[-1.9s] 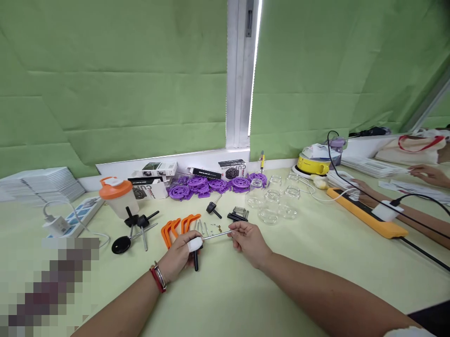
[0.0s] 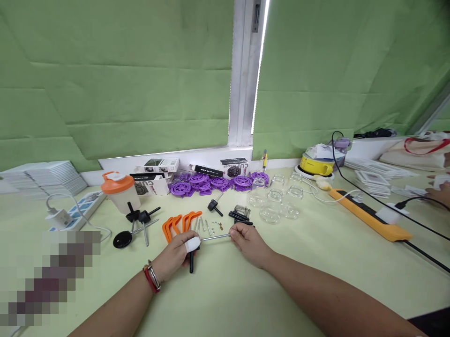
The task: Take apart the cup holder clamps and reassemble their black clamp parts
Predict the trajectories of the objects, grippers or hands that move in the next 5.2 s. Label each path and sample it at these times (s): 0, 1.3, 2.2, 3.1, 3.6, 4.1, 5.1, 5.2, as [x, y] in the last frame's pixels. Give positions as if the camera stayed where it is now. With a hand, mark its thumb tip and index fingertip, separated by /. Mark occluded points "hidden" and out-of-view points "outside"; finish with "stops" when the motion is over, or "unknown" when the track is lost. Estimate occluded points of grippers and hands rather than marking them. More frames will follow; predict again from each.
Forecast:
right hand: [230, 230]/[234, 240] [228, 232]/[230, 233] stops

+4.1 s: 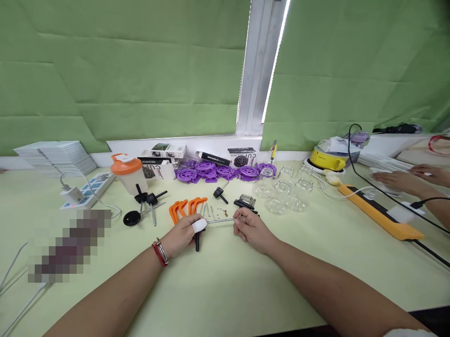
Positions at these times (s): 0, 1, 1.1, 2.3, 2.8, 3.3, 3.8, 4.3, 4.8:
black clamp knob with metal rod: [200, 226] [201, 226] [201, 226] [201, 227] [205, 229] [195, 180] [207, 185] [202, 185] [202, 185]
left hand: [208, 221]/[205, 231] [208, 221]/[206, 230] [208, 221]/[206, 231] [208, 222]/[205, 231] [210, 236]/[215, 224] [199, 181]/[199, 181] [211, 183]/[209, 181] [195, 183]/[194, 179] [165, 198]/[163, 194]

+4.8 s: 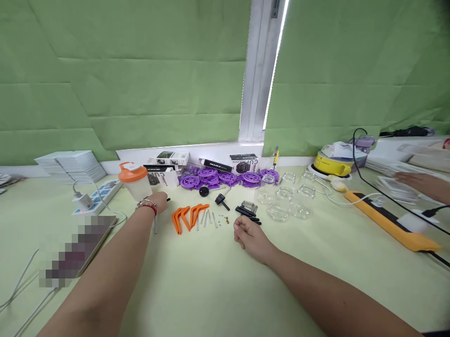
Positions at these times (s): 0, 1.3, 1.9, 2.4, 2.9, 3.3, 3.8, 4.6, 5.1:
left hand: [169, 204]/[167, 200] [205, 244]/[212, 230] [190, 263]/[210, 234] [199, 246]/[208, 237] [201, 245]/[203, 236] [205, 243]/[210, 233] stops
right hand: [235, 226]/[236, 231] [240, 215]/[242, 222] [231, 218]/[229, 219] [229, 220]/[229, 224] [234, 235]/[236, 233] [233, 231]/[234, 232] [234, 231]/[234, 233] stops

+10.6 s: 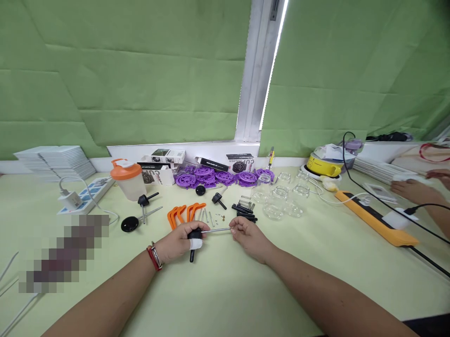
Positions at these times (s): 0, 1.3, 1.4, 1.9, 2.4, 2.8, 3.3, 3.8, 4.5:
right hand: [230, 229]/[231, 229] [232, 230]/[232, 231] [232, 229]/[233, 232] [232, 227]/[233, 234] [231, 226]/[235, 238] [232, 230]/[231, 231] [231, 229]/[231, 233] stops

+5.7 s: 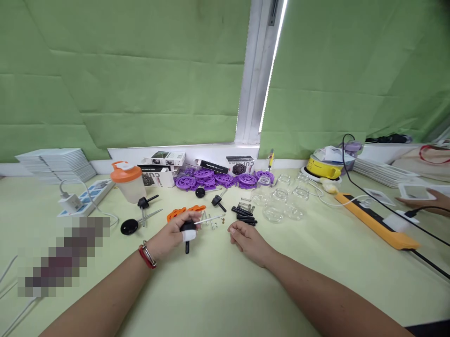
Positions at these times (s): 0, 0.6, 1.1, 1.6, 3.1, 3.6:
black clamp knob with metal rod: [190, 227] [183, 186] [187, 191] [185, 194] stops
black clamp knob with metal rod: [143, 204] [143, 204] [143, 204] [146, 201] [201, 241] [191, 240]
left hand: [198, 234]/[201, 219] [187, 191]/[187, 186] [191, 196]/[189, 190] [152, 203]/[151, 199] [208, 254]/[206, 234] [204, 238]/[198, 243]
right hand: [231, 229]/[230, 236] [231, 230]/[230, 239] [230, 230]/[230, 239] [230, 231]/[230, 240] [230, 240]/[227, 247] [227, 221]/[222, 223]

